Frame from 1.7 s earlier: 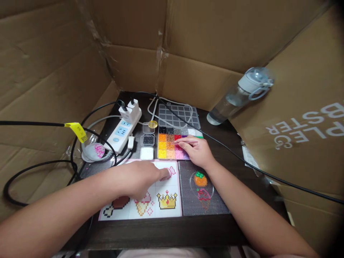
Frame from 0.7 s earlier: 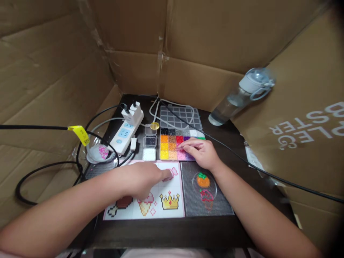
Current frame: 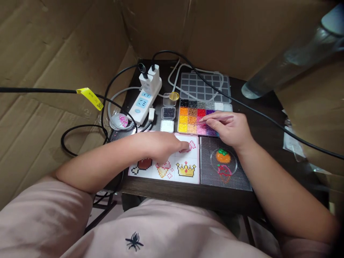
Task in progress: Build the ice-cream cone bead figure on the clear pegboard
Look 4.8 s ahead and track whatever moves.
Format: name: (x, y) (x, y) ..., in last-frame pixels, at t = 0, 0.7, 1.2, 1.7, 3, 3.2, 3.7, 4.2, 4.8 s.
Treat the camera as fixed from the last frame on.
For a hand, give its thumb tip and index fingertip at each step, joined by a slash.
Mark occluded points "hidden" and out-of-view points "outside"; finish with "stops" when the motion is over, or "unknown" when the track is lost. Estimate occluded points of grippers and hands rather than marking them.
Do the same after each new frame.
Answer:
pink tweezers: (216, 118) (213, 116) (210, 117) (213, 116) (252, 167) (260, 177) (261, 187) (258, 186) (256, 185)

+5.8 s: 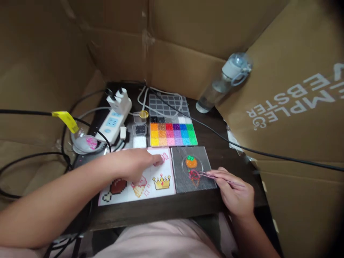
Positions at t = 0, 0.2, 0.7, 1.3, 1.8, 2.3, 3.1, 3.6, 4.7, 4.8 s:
pink tweezers: (222, 179) (213, 152) (177, 127) (176, 126) (177, 126) (203, 139) (214, 182) stops
right hand: (214, 174)/(209, 172) (208, 152)/(201, 152) (170, 126)/(167, 129) (169, 126)/(165, 130) (171, 125)/(167, 129) (203, 136)/(196, 140) (209, 180)/(202, 181) stops

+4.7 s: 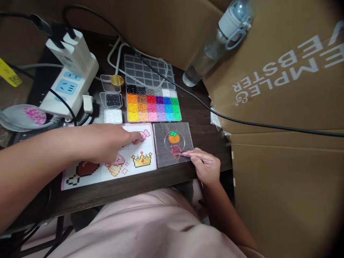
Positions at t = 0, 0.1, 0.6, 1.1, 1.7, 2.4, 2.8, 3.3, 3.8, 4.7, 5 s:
pink tweezers: (196, 156) (195, 156) (200, 154) (178, 101) (160, 100) (160, 100) (163, 93) (195, 129) (198, 154) stops
right hand: (190, 155)/(184, 155) (190, 155)/(184, 156) (196, 151)/(192, 150) (169, 99)/(164, 103) (151, 98)/(147, 104) (152, 98)/(148, 104) (159, 87)/(155, 96) (193, 126)/(186, 130) (191, 152)/(186, 154) stops

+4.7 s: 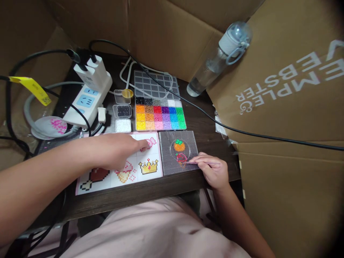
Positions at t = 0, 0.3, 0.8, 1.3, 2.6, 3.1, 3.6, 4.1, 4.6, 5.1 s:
pink tweezers: (203, 163) (203, 163) (201, 162) (201, 162) (204, 162) (205, 159) (187, 102) (167, 110) stops
left hand: (121, 163)/(147, 145) (122, 163)/(147, 146) (126, 166)/(148, 146) (125, 167)/(147, 145) (128, 167)/(147, 147) (126, 168)/(146, 147) (120, 169)/(145, 149) (121, 165)/(146, 147) (125, 168)/(146, 147) (126, 168)/(147, 146)
right hand: (197, 161)/(191, 162) (195, 162)/(190, 164) (195, 161)/(189, 163) (195, 161)/(189, 162) (197, 161)/(194, 162) (201, 158)/(199, 158) (179, 102)/(175, 106) (160, 109)/(156, 113) stops

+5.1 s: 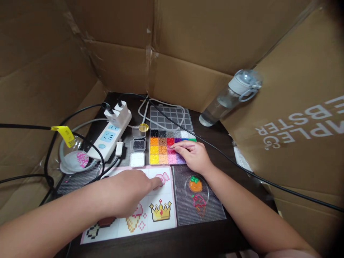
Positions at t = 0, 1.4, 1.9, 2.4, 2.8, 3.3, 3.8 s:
pink tweezers: (181, 147) (204, 161) (233, 217) (228, 217) stops
left hand: (136, 211)/(160, 182) (134, 210)/(162, 178) (131, 204)/(161, 177) (131, 203)/(162, 176) (132, 204)/(161, 176) stops
right hand: (174, 146)/(171, 149) (204, 156)/(197, 160) (229, 214)/(220, 214) (220, 212)/(214, 215) stops

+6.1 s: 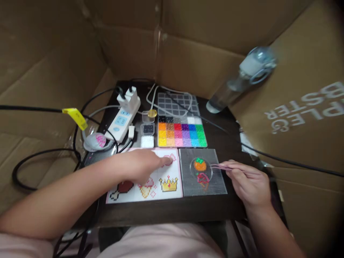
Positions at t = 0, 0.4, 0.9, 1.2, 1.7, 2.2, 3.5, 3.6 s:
pink tweezers: (235, 169) (223, 132) (225, 134) (223, 134) (221, 134) (224, 134) (183, 128) (183, 129)
left hand: (148, 183)/(170, 159) (146, 175)/(169, 156) (145, 172)/(170, 157) (147, 176)/(169, 158) (149, 182)/(171, 158) (147, 181)/(171, 159) stops
right hand: (229, 168)/(226, 166) (219, 130)/(211, 131) (225, 131)/(220, 134) (222, 130)/(217, 134) (218, 132)/(217, 134) (219, 133)/(217, 134) (177, 129)/(174, 131) (177, 129)/(173, 131)

